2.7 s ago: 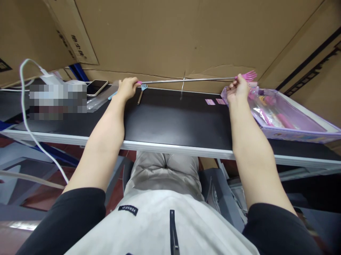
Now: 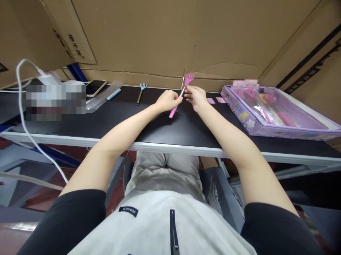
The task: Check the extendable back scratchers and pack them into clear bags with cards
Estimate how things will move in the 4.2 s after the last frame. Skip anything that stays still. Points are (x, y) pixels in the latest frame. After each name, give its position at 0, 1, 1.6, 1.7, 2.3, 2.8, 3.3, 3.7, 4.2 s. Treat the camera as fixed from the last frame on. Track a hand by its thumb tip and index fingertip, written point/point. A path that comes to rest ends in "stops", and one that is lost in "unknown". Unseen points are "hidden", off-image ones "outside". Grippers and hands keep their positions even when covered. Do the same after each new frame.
pink extendable back scratcher: (181, 95) (169, 97) (173, 94) (179, 94) (179, 98) stops
right hand: (185, 86)/(187, 88) (171, 102)/(166, 102) (172, 101)/(170, 104) (176, 101)/(175, 103) (183, 105)/(179, 105) (186, 106)/(182, 104) stops

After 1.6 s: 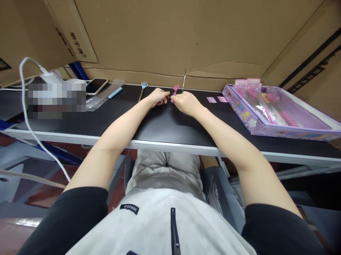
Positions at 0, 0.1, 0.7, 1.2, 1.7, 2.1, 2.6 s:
pink extendable back scratcher: (175, 94) (180, 93) (180, 97) stops
left hand: (171, 95)/(167, 98) (164, 96)/(162, 99) (163, 100)/(162, 102) (163, 101)/(163, 101) (163, 101)/(163, 101) (162, 98)/(162, 101) (144, 85)/(140, 82)
right hand: (173, 100)/(171, 103) (177, 100)/(176, 102) (184, 104)/(180, 104) (187, 105)/(183, 103) stops

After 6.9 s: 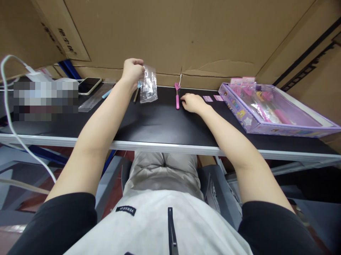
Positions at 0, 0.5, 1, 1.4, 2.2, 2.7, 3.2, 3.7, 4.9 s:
clear plastic bag: (149, 84) (154, 91) (159, 93) (165, 96) (170, 100) (155, 90) (155, 88) (154, 90) (144, 100)
left hand: (146, 75)/(143, 63) (153, 74)/(148, 72) (156, 80)/(152, 77) (161, 83)/(155, 81) (159, 84)/(159, 75) (145, 77)/(141, 71) (149, 86)/(146, 73) (135, 73)/(131, 68) (166, 101)/(174, 97)
right hand: (183, 102)/(181, 101) (162, 95)/(165, 95) (159, 100)/(163, 101) (160, 99)/(164, 92) (167, 103)/(165, 103) (171, 103)/(171, 96) (178, 94)/(178, 87) (180, 95)/(181, 89) (168, 102)/(173, 98)

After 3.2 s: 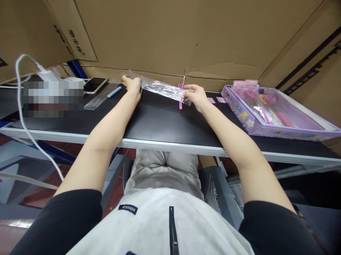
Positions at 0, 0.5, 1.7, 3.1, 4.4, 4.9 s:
clear plastic bag: (159, 89) (157, 90) (147, 100) (140, 100) (141, 99) (139, 95)
left hand: (153, 86)/(151, 74) (140, 74)/(136, 69) (169, 101)/(177, 98) (159, 104)/(165, 102) (159, 102)/(165, 101) (157, 98)/(163, 96)
right hand: (181, 95)/(181, 88) (183, 96)/(184, 90) (171, 102)/(176, 99) (189, 110)/(185, 106) (190, 101)/(190, 99) (188, 95)/(191, 95)

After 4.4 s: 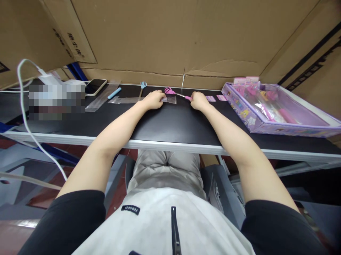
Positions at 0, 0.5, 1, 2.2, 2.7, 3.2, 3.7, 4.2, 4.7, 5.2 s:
pink extendable back scratcher: (180, 95) (181, 92) (181, 98) (168, 98) (159, 95) (158, 92) (162, 93) (163, 93) (160, 94) (159, 96)
clear plastic bag: (141, 100) (139, 96) (140, 95) (143, 94) (148, 92) (146, 88) (152, 92) (152, 94) stops
left hand: (160, 101)/(165, 101) (157, 98)/(163, 95) (157, 99)/(162, 95) (160, 98)/(164, 96) (166, 97)/(169, 98) (166, 100)/(171, 91) (153, 95)/(157, 93) (153, 96)/(155, 95) (156, 97)/(159, 97) (156, 98)/(160, 98)
right hand: (191, 100)/(191, 98) (188, 94)/(191, 94) (188, 100)/(192, 100) (180, 102)/(182, 101) (171, 100)/(175, 95) (169, 97)/(175, 95) (174, 97)/(178, 95) (180, 97)/(181, 95) (177, 98)/(180, 98) (177, 101)/(179, 100)

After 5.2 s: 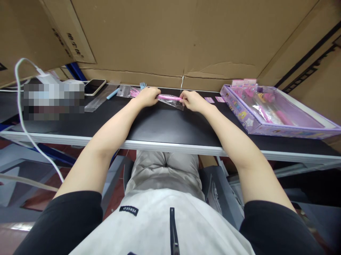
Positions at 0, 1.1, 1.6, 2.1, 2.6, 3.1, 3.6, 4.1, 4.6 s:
pink extendable back scratcher: (158, 96) (156, 97) (156, 96) (160, 93) (168, 102) (167, 103) (165, 103) (160, 97) (157, 97)
clear plastic bag: (152, 96) (153, 96) (155, 95) (161, 94) (168, 105) (167, 104) (165, 105) (161, 97) (158, 96)
left hand: (155, 99)/(159, 98) (159, 100)/(162, 99) (159, 99)/(164, 98) (160, 93)/(166, 92) (166, 104)/(174, 103) (165, 105)/(177, 99) (166, 104)/(168, 103) (155, 105)/(166, 99) (152, 104)/(161, 98)
right hand: (176, 102)/(178, 101) (174, 103)/(176, 103) (170, 107)/(173, 108) (163, 109)/(171, 110) (175, 98)/(182, 102) (184, 105)/(183, 103) stops

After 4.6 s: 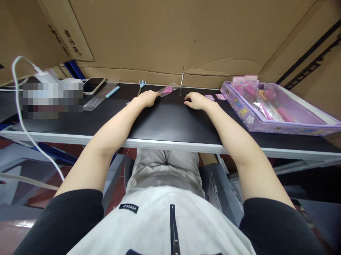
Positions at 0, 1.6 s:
right hand: (184, 103)/(182, 102) (209, 88)/(215, 95)

